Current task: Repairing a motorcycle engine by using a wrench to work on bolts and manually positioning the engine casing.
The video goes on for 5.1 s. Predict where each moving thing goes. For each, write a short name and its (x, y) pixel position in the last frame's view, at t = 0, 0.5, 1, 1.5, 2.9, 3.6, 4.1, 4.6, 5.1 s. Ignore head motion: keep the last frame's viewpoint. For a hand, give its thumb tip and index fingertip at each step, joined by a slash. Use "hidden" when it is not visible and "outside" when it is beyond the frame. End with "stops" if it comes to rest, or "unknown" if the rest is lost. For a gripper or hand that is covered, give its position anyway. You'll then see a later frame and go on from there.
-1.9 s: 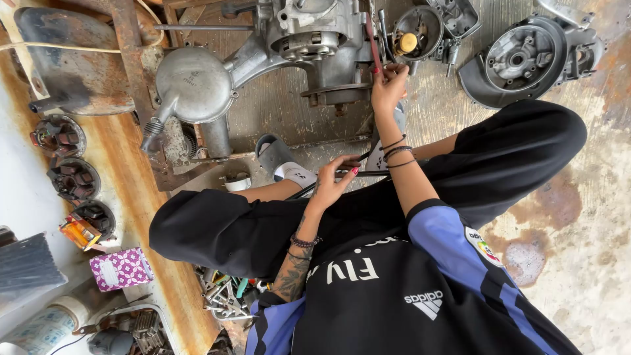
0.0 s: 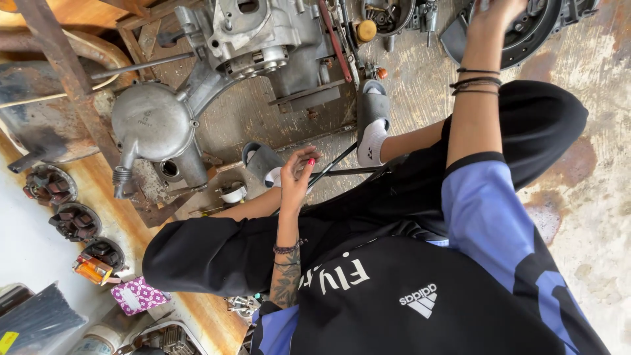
round silver engine cover: (151, 122) (151, 122) (151, 122) (151, 122) (153, 128) (255, 149) (267, 144) (265, 93) (268, 73)
left hand: (313, 159)/(314, 147) (315, 154)/(316, 142) (317, 146)/(319, 135) (213, 132)/(182, 122) (197, 147)/(110, 116) (299, 166)/(213, 148) (307, 153)/(236, 135) (305, 94)/(242, 92) (309, 70)/(248, 73)

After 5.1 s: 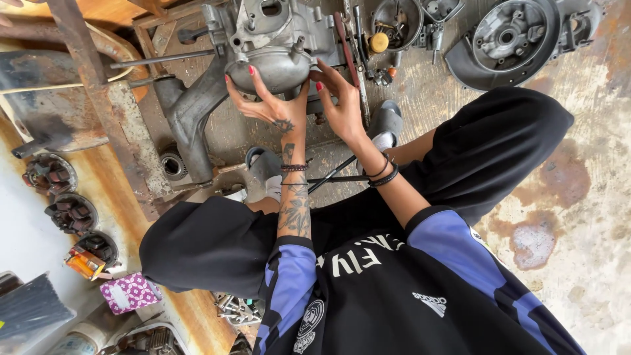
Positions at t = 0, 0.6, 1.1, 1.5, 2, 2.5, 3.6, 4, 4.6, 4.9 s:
round silver engine cover: (270, 71) (272, 68) (275, 70) (273, 71) (284, 70) (285, 68) (283, 78) (275, 94) (260, 139) (260, 145)
left hand: (311, 70)/(251, 68) (304, 81)/(234, 77) (306, 84)/(234, 75) (301, 87)/(232, 77) (279, 101)/(273, 94) (276, 102)/(270, 86) (278, 97)/(260, 83) (273, 104)/(258, 100) (273, 104)/(255, 92) (272, 103)/(253, 95)
right hand: (320, 86)/(318, 60) (305, 78)/(325, 52) (317, 73)/(320, 56) (293, 35)/(305, 35) (301, 50)/(309, 53) (304, 47)/(309, 51) outside outside outside (434, 7)/(433, 1)

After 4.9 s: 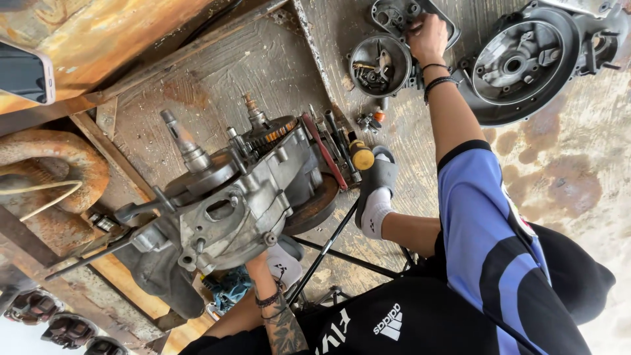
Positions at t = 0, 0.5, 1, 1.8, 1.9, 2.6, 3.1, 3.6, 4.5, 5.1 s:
round silver engine cover: (235, 252) (239, 207) (270, 183) (258, 221) (258, 220) (256, 223) (254, 228) (250, 222) (252, 228) (261, 215)
Y-shaped socket wrench: (338, 141) (338, 141) (338, 141) (338, 141) (338, 141) (338, 141) (338, 141) (338, 141) (338, 141) (361, 156)
small steel bolt: (414, 27) outside (376, 71) (257, 245) (255, 247) (256, 234) (255, 240) (246, 235) (241, 240) (241, 240)
left hand: (239, 197)/(216, 188) (243, 211)/(223, 202) (274, 202)/(248, 184) (262, 251)/(245, 218) (263, 249)/(245, 216) (260, 251)/(244, 216) (256, 252)/(238, 221) (255, 249)/(248, 221) (249, 253)/(235, 219) (257, 242)/(243, 210)
right hand: (411, 32)/(410, 26) (436, 4)/outside (438, 192)/(439, 191) outside outside (208, 335)/(207, 345) (196, 350)/(208, 348) (203, 344)/(211, 349) (356, 253)/(358, 249) (372, 175)/(365, 179)

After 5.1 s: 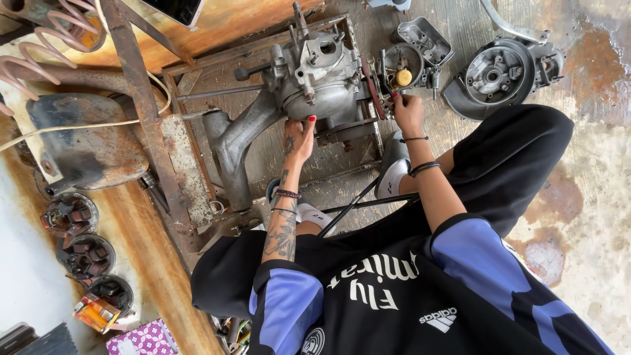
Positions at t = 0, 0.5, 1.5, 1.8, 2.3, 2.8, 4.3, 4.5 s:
Y-shaped socket wrench: (388, 83) (400, 87) (353, 113) (332, 123) (320, 120) (312, 116) (329, 147) (320, 141)
right hand: (396, 94)/(390, 101) (408, 101)/(399, 103) (311, 123)/(328, 103) (302, 113)/(312, 106) (300, 106)/(312, 98) (297, 102)/(309, 98) (325, 148)/(326, 149) (318, 144)/(320, 147)

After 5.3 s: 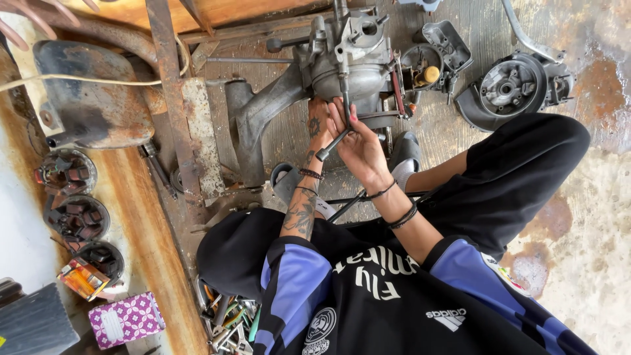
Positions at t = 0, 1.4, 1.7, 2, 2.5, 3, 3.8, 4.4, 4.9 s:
round silver engine cover: (349, 82) (359, 78) (359, 79) (360, 79) (358, 79) (357, 80) (360, 77) stops
Y-shaped socket wrench: (348, 126) (366, 123) (355, 126) (358, 122) (360, 123) (356, 127) (364, 120) (355, 124) (358, 121)
left hand: (339, 97)/(330, 87) (350, 92)/(336, 92) (349, 91)/(335, 92) (350, 91)/(335, 92) (350, 91)/(337, 91) (349, 91)/(332, 90) (369, 95)/(336, 90) stops
right hand: (348, 115)/(346, 106) (363, 128)/(385, 133) (349, 125)/(362, 109) (364, 121)/(359, 124) (364, 131)/(366, 127) (358, 124)/(353, 127) (371, 123)/(358, 127) (352, 130)/(356, 119) (361, 128)/(349, 125)

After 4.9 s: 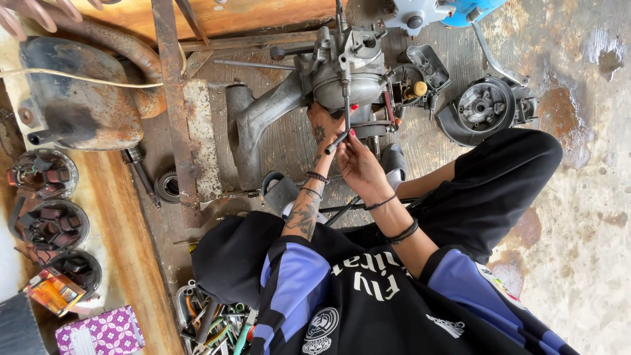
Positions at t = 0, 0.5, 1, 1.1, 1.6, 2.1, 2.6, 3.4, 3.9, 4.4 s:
right hand: (351, 136)/(339, 134) (357, 141)/(367, 135) (341, 135)/(343, 123) (351, 131)/(350, 120) (352, 135)/(346, 134) (361, 135)/(358, 134) (353, 138)/(350, 136) (366, 129)/(354, 137) (351, 131)/(339, 129) (346, 138)/(332, 136)

